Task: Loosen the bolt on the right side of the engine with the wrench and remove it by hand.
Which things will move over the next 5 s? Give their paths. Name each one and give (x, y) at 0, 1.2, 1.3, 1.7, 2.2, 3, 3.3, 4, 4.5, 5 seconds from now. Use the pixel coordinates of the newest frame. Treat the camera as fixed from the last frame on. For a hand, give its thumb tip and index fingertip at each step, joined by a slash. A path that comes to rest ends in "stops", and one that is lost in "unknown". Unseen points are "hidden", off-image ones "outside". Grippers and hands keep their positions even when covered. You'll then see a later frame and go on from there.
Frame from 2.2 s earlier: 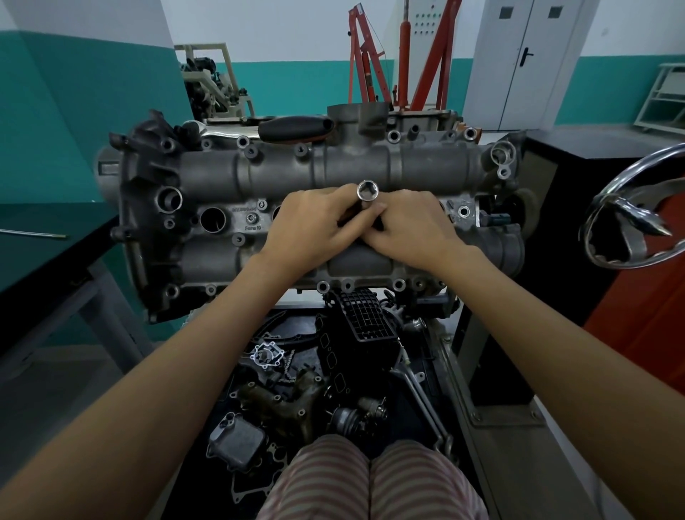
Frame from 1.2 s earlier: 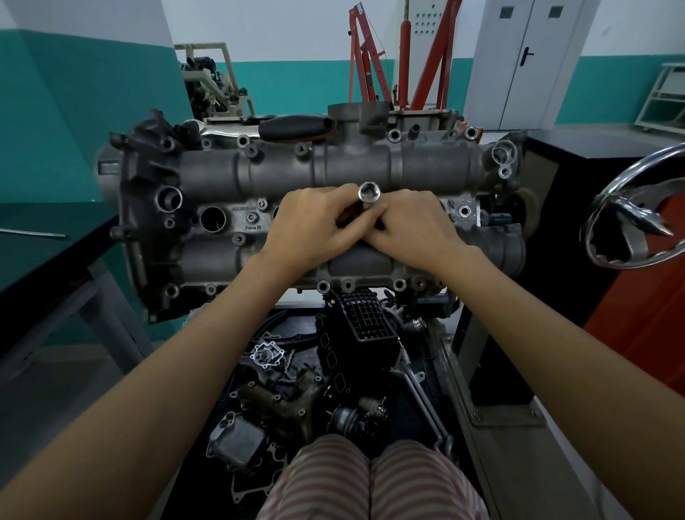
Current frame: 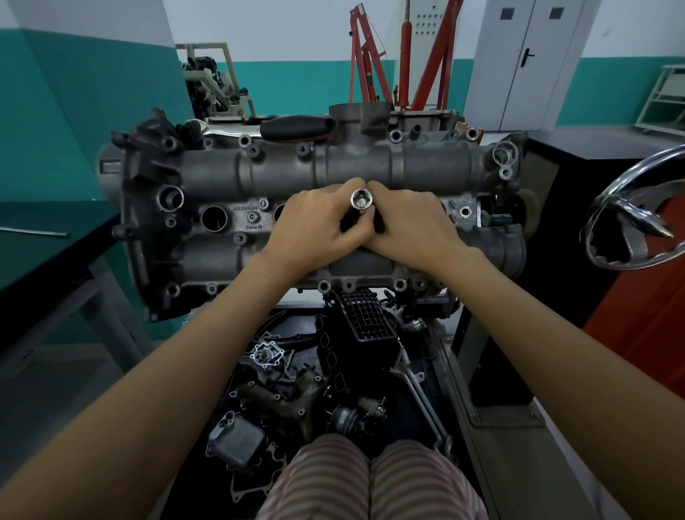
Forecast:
right hand: (353, 217)/(368, 204) (353, 215)/(364, 196) (351, 217)/(364, 199) (353, 215)/(367, 210) (349, 217)/(369, 221) (352, 213)/(364, 219) (353, 214)/(363, 195) (353, 215)/(371, 223) (352, 214)/(369, 217) (353, 215)/(362, 199)

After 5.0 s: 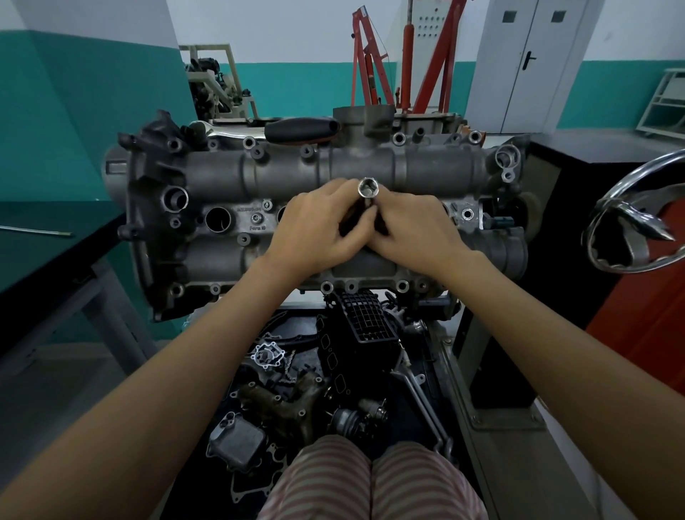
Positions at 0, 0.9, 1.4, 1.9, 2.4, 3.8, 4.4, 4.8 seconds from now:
chrome socket extension bar: (368, 190) (373, 201) (371, 196) (363, 199) (367, 200) (368, 201) (368, 204) (368, 196)
left hand: (373, 204)/(358, 207) (380, 206)/(351, 217) (375, 204)/(354, 212) (375, 203)/(352, 211) (376, 202)/(358, 207) (372, 205)/(354, 210) (372, 206)/(352, 221) (370, 208)/(354, 212)
right hand: (356, 216)/(365, 201) (354, 218)/(368, 211) (355, 216)/(370, 206) (354, 218)/(373, 206) (354, 219)/(373, 205) (356, 223)/(374, 214) (354, 225)/(376, 216) (357, 219)/(372, 205)

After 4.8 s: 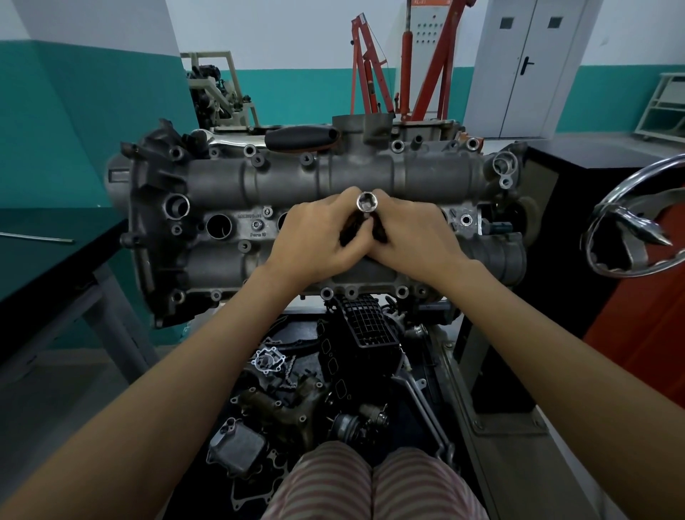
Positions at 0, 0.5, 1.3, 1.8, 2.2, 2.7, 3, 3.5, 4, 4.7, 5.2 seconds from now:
right hand: (356, 226)/(371, 211) (359, 224)/(375, 225) (353, 228)/(373, 212) (351, 226)/(357, 212) (356, 227)/(373, 221) (353, 223)/(366, 223) (355, 225)/(372, 212) (356, 226)/(373, 222) (357, 223)/(368, 227) (356, 223)/(369, 224) (354, 225)/(373, 231)

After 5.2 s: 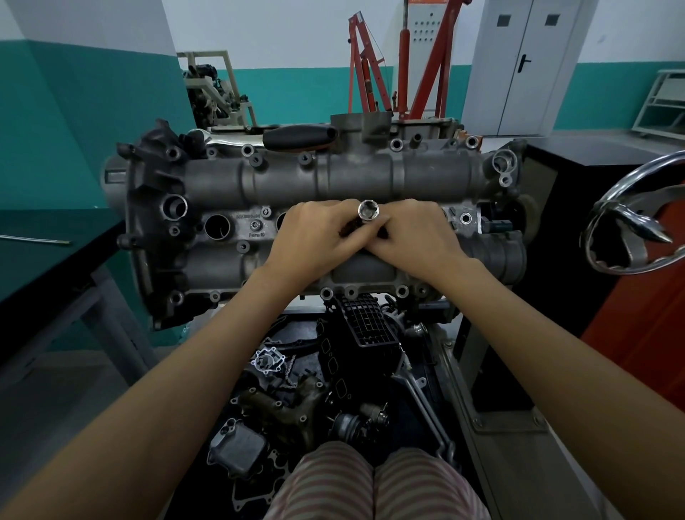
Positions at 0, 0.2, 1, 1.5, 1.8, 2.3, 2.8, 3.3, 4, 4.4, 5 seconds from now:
chrome socket extension bar: (368, 211) (372, 200) (359, 201) (362, 202) (360, 201) (361, 199) (371, 199) (369, 200) (367, 200) (373, 198) (374, 203)
right hand: (353, 225)/(372, 230) (355, 222)/(369, 219) (347, 226)/(364, 224) (348, 227)/(361, 212) (354, 223)/(374, 207) (354, 222)/(373, 204) (350, 225)/(376, 210) (350, 226)/(369, 211) (355, 222)/(369, 211) (356, 222)/(369, 219) (357, 220)/(372, 222)

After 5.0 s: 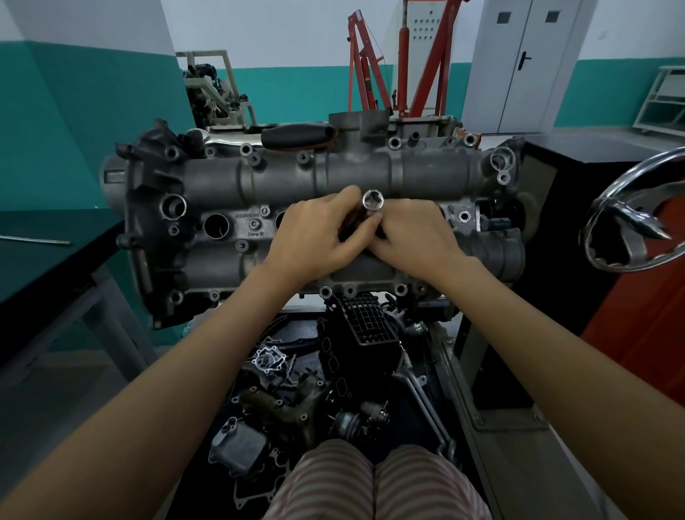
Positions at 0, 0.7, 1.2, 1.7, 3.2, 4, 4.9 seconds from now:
chrome socket extension bar: (372, 202) (368, 205) (362, 204) (363, 205) (362, 210) (363, 201) (365, 205)
right hand: (355, 218)/(371, 221) (353, 223)/(370, 218) (352, 220)/(362, 219) (347, 223)/(357, 212) (353, 223)/(370, 227) (349, 226)/(365, 215) (351, 224)/(368, 223)

